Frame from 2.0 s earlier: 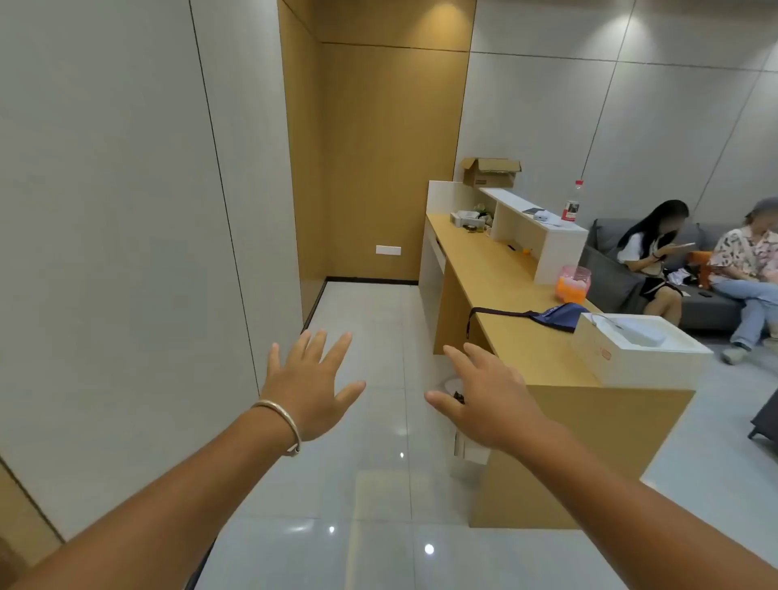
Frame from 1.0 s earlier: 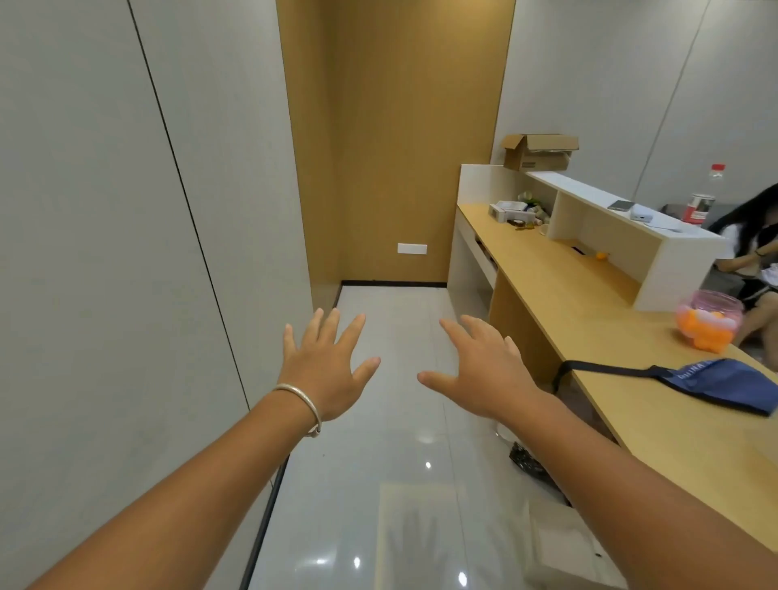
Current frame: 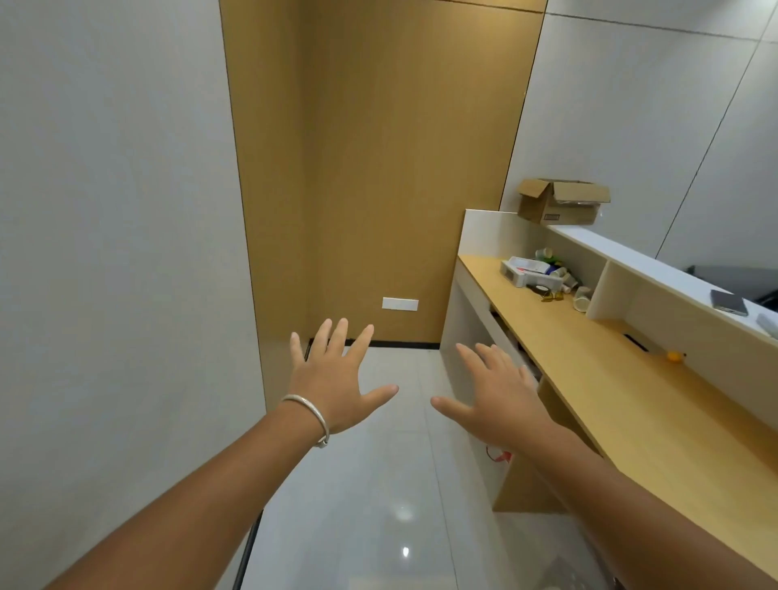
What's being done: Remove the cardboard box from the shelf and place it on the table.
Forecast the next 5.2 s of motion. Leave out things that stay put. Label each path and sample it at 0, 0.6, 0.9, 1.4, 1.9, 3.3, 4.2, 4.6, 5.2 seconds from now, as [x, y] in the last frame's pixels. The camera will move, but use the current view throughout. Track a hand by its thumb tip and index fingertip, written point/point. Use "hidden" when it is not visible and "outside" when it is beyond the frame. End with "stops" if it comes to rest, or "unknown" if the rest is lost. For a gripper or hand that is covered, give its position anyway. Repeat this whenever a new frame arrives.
open cardboard box: [560, 202] [560, 202] [560, 202] [560, 202] [560, 202] [552, 202] [532, 203] [500, 208] [475, 244]
left hand: [395, 382]/[369, 321] [370, 281]/[357, 250] [377, 248]/[364, 226] [380, 227]/[372, 211] [396, 220]/[392, 207] [523, 182]/[526, 172] [510, 191]/[509, 185] [475, 203]/[475, 195] [458, 238]/[457, 232]
right hand: [431, 393]/[459, 338] [392, 284]/[408, 259] [398, 249]/[411, 229] [394, 230]/[406, 217] [410, 222]/[423, 213] [535, 186]/[547, 176] [519, 191]/[525, 186] [491, 203]/[494, 199] [475, 236]/[477, 234]

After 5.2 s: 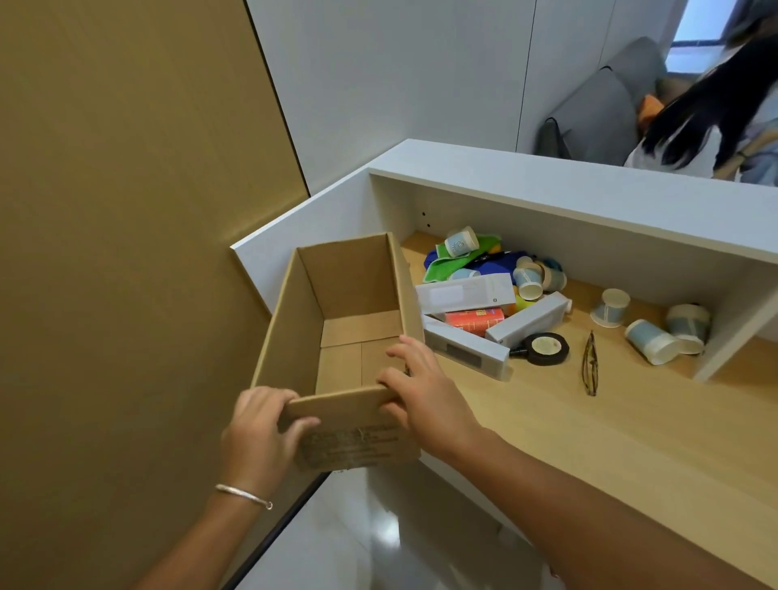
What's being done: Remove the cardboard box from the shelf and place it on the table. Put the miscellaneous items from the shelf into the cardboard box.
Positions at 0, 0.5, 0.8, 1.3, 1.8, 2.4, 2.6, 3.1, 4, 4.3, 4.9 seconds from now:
open cardboard box: [344, 347] [354, 353] [367, 355] stops
slim white carton with open flap: [466, 293] [466, 293] [466, 293] [466, 293] [479, 294] [487, 222] [414, 178] [310, 306] [339, 309] stops
slim white carton with dark picture: [466, 348] [466, 348] [466, 348] [466, 348] [452, 346] [479, 308] [470, 268] [359, 277] [372, 351] stops
slim white carton: [529, 320] [529, 320] [529, 320] [529, 320] [529, 320] [529, 320] [529, 320] [529, 320] [521, 330] [518, 346] [515, 339]
red drink can: [474, 321] [474, 321] [474, 321] [474, 321] [474, 321] [474, 321] [474, 321] [474, 321] [474, 321] [486, 317] [487, 312]
left hand: [316, 427]/[300, 411] [336, 447]/[321, 409] [366, 347]/[360, 305] [467, 282]/[469, 247] [461, 304]/[470, 275] [474, 231]/[466, 212] [414, 189]/[398, 170] [297, 259]/[273, 239] [475, 282]/[473, 241] [482, 319]/[485, 287] [472, 314]/[470, 289]
right hand: [382, 400]/[380, 384] [393, 402]/[398, 366] [474, 357]/[490, 324] [471, 337]/[480, 303] [471, 345]/[468, 329] [490, 306]/[494, 285] [475, 270]/[482, 255] [358, 255]/[365, 239] [509, 310]/[531, 272] [520, 328]/[517, 287] [517, 317]/[504, 297]

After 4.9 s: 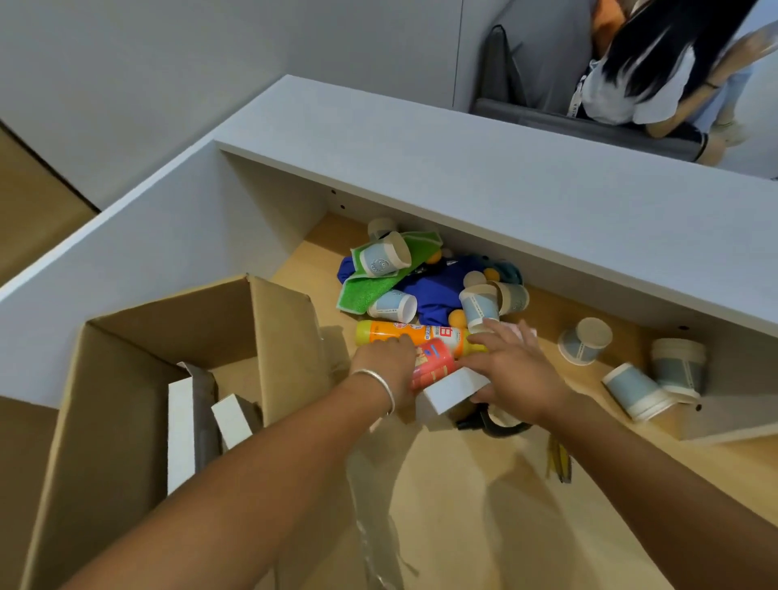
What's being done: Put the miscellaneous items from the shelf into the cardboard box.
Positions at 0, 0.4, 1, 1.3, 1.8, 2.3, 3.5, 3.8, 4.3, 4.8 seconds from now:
slim white carton: [466, 382] [372, 335] [208, 388] [259, 426] stops
red drink can: [428, 364] [302, 300] [149, 458] [232, 553] stops
yellow and orange bottle: [419, 337] [419, 337] [419, 337] [419, 337] [419, 337] [426, 341] [422, 302] [157, 288] [139, 363] [174, 371]
round black bottle with cream label: [501, 418] [501, 418] [501, 418] [501, 418] [501, 418] [501, 418] [474, 374] [350, 335] [230, 406] [226, 494]
left hand: [406, 385]/[400, 341] [300, 356]/[257, 290] [103, 509]/[46, 459] [151, 473]/[113, 403] [355, 400]/[342, 317] [428, 368]/[441, 317] [414, 348]/[404, 298] [199, 344]/[152, 286] [171, 369]/[127, 352] [192, 362]/[160, 344]
right hand: [469, 394]/[450, 359] [382, 359]/[353, 312] [188, 402]/[117, 384] [241, 400]/[198, 354] [462, 412]/[456, 350] [511, 444]/[505, 376] [470, 411]/[463, 349] [327, 381]/[337, 299] [200, 436]/[185, 357] [218, 438]/[199, 387]

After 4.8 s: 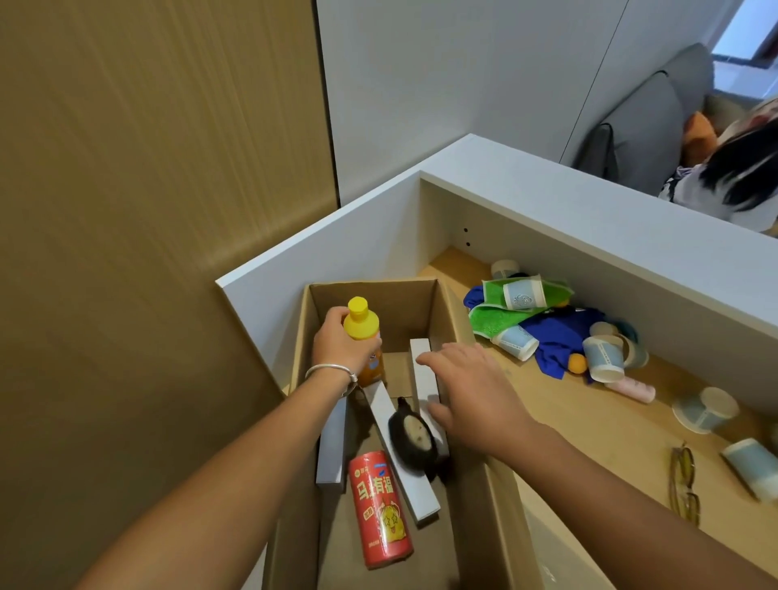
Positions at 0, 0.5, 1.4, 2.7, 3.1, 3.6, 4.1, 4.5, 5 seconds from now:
blue and white paper cup: [524, 293] [524, 293] [529, 293] [358, 415] [361, 411] stops
blue and white paper cup: [604, 358] [604, 358] [598, 360] [418, 400] [404, 428] stops
blue and white paper cup: [633, 352] [633, 352] [633, 352] [633, 352] [633, 352] [633, 352] [619, 353] [620, 370] [613, 370]
orange ping-pong ball: [576, 362] [576, 362] [576, 362] [576, 362] [576, 362] [576, 362] [578, 369] [573, 379] [485, 329]
left hand: [382, 337]/[361, 315] [481, 325]/[470, 273] [539, 320]/[535, 266] [384, 381]/[348, 301] [465, 366]/[441, 294] [590, 369]/[584, 312] [581, 370]/[579, 354] [585, 379]/[574, 355] [515, 347]/[504, 315]
right hand: [422, 399]/[413, 352] [555, 396]/[563, 361] [603, 376]/[606, 327] [422, 422]/[428, 344] [507, 407]/[522, 346] [634, 398]/[650, 360] [625, 375]/[623, 340] [623, 384]/[628, 373] [608, 385]/[627, 353]

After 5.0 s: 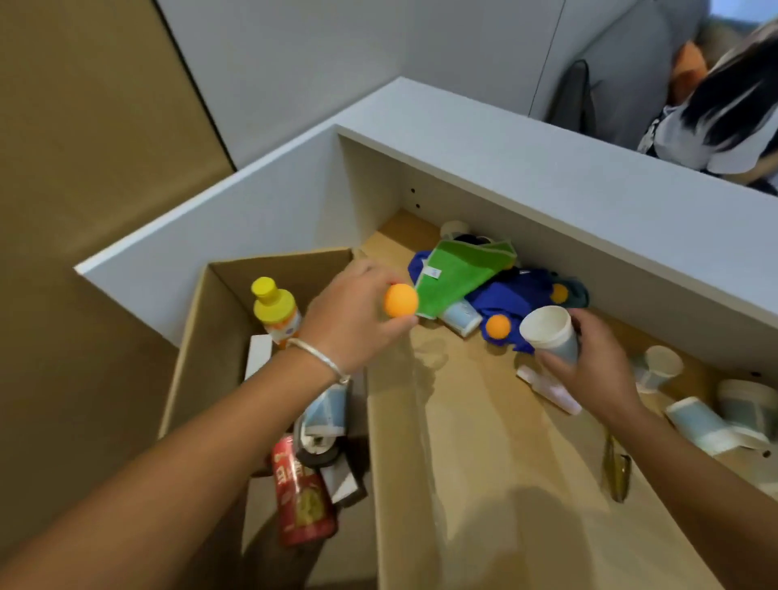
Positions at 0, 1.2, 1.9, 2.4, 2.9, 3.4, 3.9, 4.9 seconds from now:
blue and white paper cup: [551, 335] [326, 329] stops
orange ping-pong ball: [401, 300] [361, 515] stops
orange ping-pong ball: [497, 326] [497, 326] hidden hidden hidden [325, 386] [257, 471] [270, 546]
small pink bottle: [550, 389] [550, 389] [550, 389] [540, 436] [556, 474] [437, 341] [318, 376] [324, 380]
left hand: [414, 321]/[405, 286] [333, 351]/[321, 273] [459, 382]/[467, 353] [445, 399]/[446, 373] [460, 463]/[458, 430] [339, 424]/[319, 391] [223, 489]/[221, 431] [633, 537]/[607, 437]
right hand: [534, 353]/[553, 318] [477, 354]/[503, 304] [526, 436]/[533, 382] [539, 455]/[533, 427] [551, 495]/[553, 453] [430, 369]/[441, 325] [311, 360]/[311, 321] [679, 517]/[710, 460]

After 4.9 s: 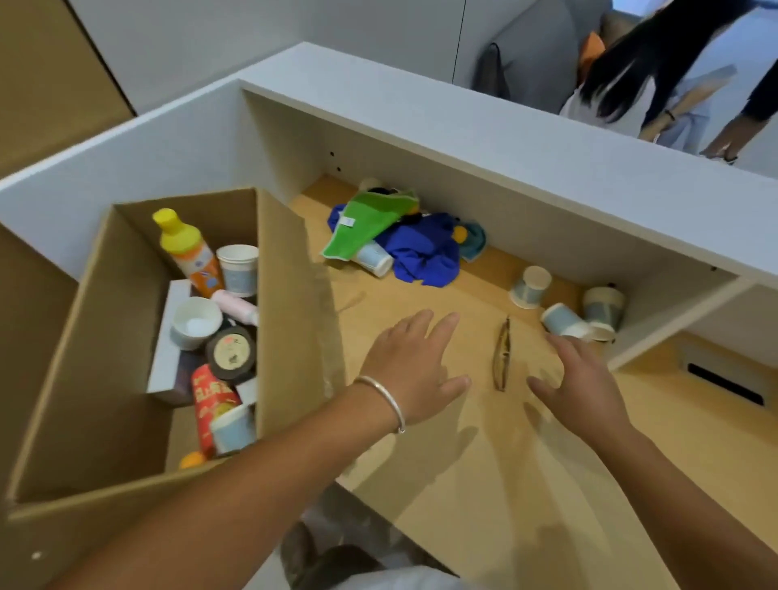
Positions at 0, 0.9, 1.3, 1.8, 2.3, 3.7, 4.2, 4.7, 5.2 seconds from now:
yellow-tinted glasses: [502, 353] [476, 351] [448, 327] [163, 310] [192, 394] [192, 394] [192, 394] [192, 394] hidden
nested blue and white paper cups: [566, 324] [542, 332] [494, 299] [290, 239] [263, 363] stops
blue and white paper cup: [530, 287] [530, 287] [530, 287] [530, 287] [530, 287] [532, 287] [531, 296] [411, 279] [180, 326]
nested blue and white paper cups: [602, 311] [602, 311] [602, 311] hidden hidden [599, 305] [577, 326] [471, 279] [264, 236]
left hand: [468, 376]/[453, 308] [471, 377]/[463, 357] [456, 365]/[429, 348] [129, 362]/[103, 325] [98, 374]/[66, 327] [541, 314]/[533, 264] [538, 304]/[537, 273] [423, 288]/[413, 231] [171, 336]/[135, 259]
right hand: [526, 379]/[549, 333] [545, 349]/[552, 314] [486, 324]/[501, 282] [239, 264]/[246, 210] [226, 319]/[231, 248] [577, 328]/[576, 291] [589, 338]/[584, 300] [466, 302]/[475, 242] [234, 269]/[232, 194]

